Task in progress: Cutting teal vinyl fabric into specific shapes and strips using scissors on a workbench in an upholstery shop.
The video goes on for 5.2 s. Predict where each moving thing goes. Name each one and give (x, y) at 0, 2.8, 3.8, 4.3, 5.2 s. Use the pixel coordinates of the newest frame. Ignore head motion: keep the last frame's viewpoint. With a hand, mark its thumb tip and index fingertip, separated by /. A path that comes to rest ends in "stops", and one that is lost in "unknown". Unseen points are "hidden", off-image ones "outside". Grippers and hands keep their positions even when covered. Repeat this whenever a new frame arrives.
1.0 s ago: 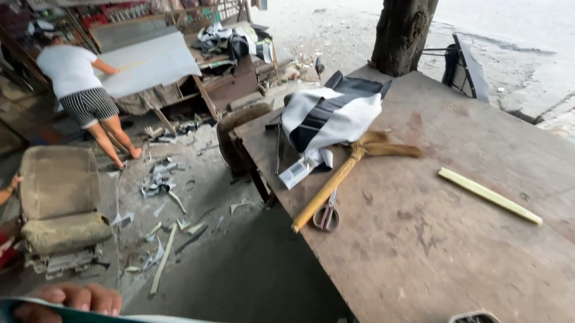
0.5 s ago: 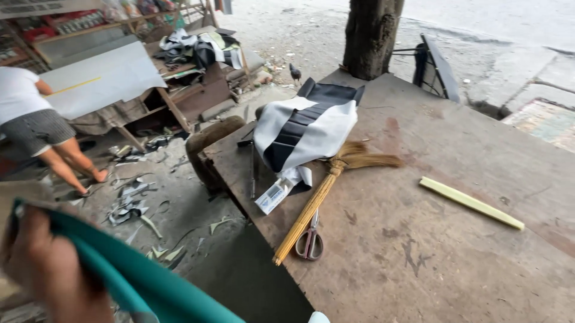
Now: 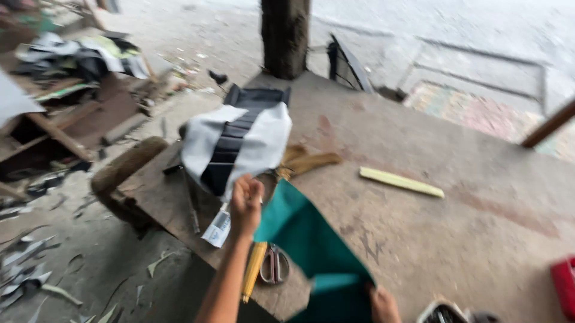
teal vinyl rectangle: (304, 231) (342, 270) (342, 256) (339, 262) (344, 251)
folded teal vinyl piece: (334, 301) (429, 213) stops
scissors: (273, 260) hidden (274, 256) (291, 278) outside
left hand: (259, 185)/(251, 180) (320, 253)/(316, 248) (284, 283)/(272, 268) unknown
right hand: (374, 281)/(367, 287) (376, 280)/(375, 287) (344, 313)/(342, 303) (342, 316)/(346, 299) (348, 311)/(356, 287)

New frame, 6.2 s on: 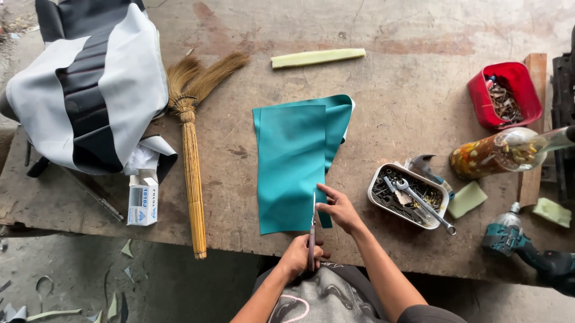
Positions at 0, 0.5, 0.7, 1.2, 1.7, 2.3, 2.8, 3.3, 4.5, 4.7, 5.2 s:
teal vinyl rectangle: (291, 169) (292, 173) (294, 179) (296, 187) (299, 190) (294, 194) (296, 199) (295, 199) (294, 197) (291, 193) (290, 188)
scissors: (312, 237) (314, 227) (313, 219) (317, 220) (319, 219) (320, 215) (321, 217) (323, 213) (321, 204) (316, 201) (304, 189)
teal vinyl strip: hidden hidden hidden hidden hidden hidden hidden hidden (337, 208) (338, 205) (327, 190)
left hand: (321, 251)/(322, 245) (323, 243)/(324, 234) (324, 237)/(324, 229) (326, 240)/(326, 231) (330, 241)/(326, 232) (330, 238)/(329, 231) (329, 234)/(330, 226) (329, 231)/(331, 226) (324, 226)/(326, 219) (327, 222)/(326, 210) (314, 213)/(312, 198)
right hand: (316, 208)/(317, 184) (317, 199)/(317, 175) (319, 204)/(319, 173) (320, 205)/(323, 174) (323, 195)/(325, 173) (325, 187)/(329, 168) (325, 189)/(329, 167) (328, 191)/(335, 165) (332, 218)/(339, 184) (330, 212)/(346, 181) (324, 195)/(345, 160)

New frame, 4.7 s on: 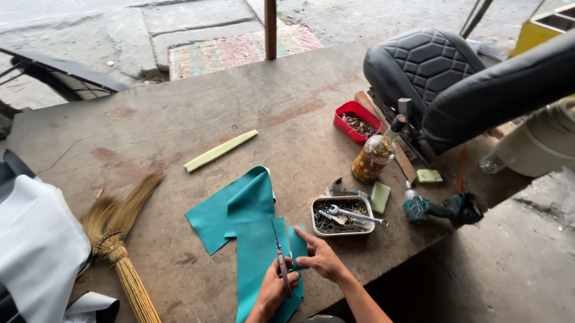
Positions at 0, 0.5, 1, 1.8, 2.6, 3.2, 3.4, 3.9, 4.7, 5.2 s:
teal vinyl rectangle: (256, 265) (253, 258) (265, 270) (251, 239) (244, 240) (246, 254) (245, 248) (243, 249) (263, 248) (273, 250)
scissors: (281, 260) (264, 253) (117, 309) (271, 296) (265, 283) (264, 279) (262, 283) (264, 281) (285, 281) (294, 272)
teal vinyl strip: (297, 249) (285, 240) (142, 251) stops
left hand: (299, 273)/(293, 263) (283, 268)/(275, 257) (155, 301)/(141, 304) (277, 319)/(280, 302) (273, 304)/(276, 296) (273, 301)/(276, 291) (270, 303)/(274, 295) (279, 294)/(278, 290) (297, 301)/(300, 295) (308, 286)/(307, 279)
right hand: (295, 261)/(294, 228) (282, 247)/(283, 211) (276, 302)/(288, 267) (277, 240)/(272, 221) (273, 252)/(270, 213) (267, 251)/(266, 220) (265, 257)/(267, 217) (266, 250)/(263, 222) (284, 259)/(276, 223) (289, 244)/(279, 222)

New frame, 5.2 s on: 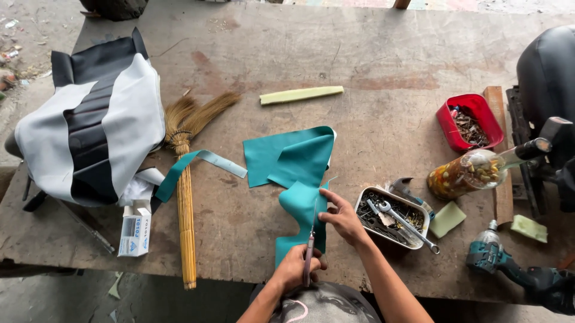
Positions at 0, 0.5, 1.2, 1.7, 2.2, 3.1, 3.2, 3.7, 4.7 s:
teal vinyl rectangle: (301, 214) (302, 216) (284, 237) (283, 234) (280, 228) (304, 195) (328, 182) (331, 183) (336, 182)
scissors: (310, 244) (314, 244) (311, 242) (306, 241) (306, 239) (242, 202) (208, 188) (270, 251) (304, 250)
teal vinyl strip: hidden hidden (320, 229) (318, 237) (318, 252) (278, 207) (244, 176) (213, 156) (213, 156)
left hand: (316, 264)/(319, 257) (319, 262)/(322, 256) (315, 259)/(320, 254) (311, 256)/(318, 248) (316, 261)/(309, 259) (258, 205)/(248, 199) (230, 186)/(215, 182) (283, 253)/(279, 250) (308, 273)/(304, 267)
right hand: (318, 216)/(319, 191) (322, 215)/(327, 186) (316, 221)/(319, 190) (311, 236)/(313, 196) (300, 215)/(302, 210) (346, 173)/(352, 157) (354, 159)/(360, 138) (311, 227)/(308, 206) (316, 220)/(321, 198)

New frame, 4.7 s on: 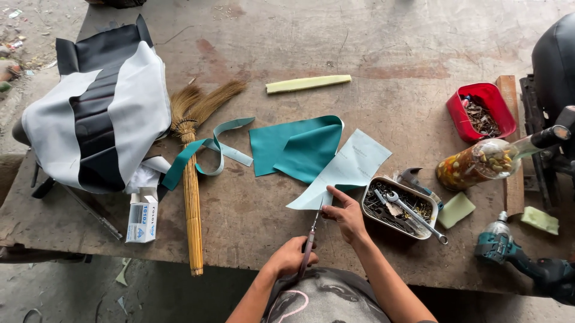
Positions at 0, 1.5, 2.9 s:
teal vinyl rectangle: (343, 170) (332, 186) (318, 195)
left hand: (314, 259)/(310, 254) (325, 261)/(325, 252) (325, 261)/(323, 254)
right hand: (322, 208)/(328, 187) (333, 210)/(339, 181) (329, 208)/(331, 190)

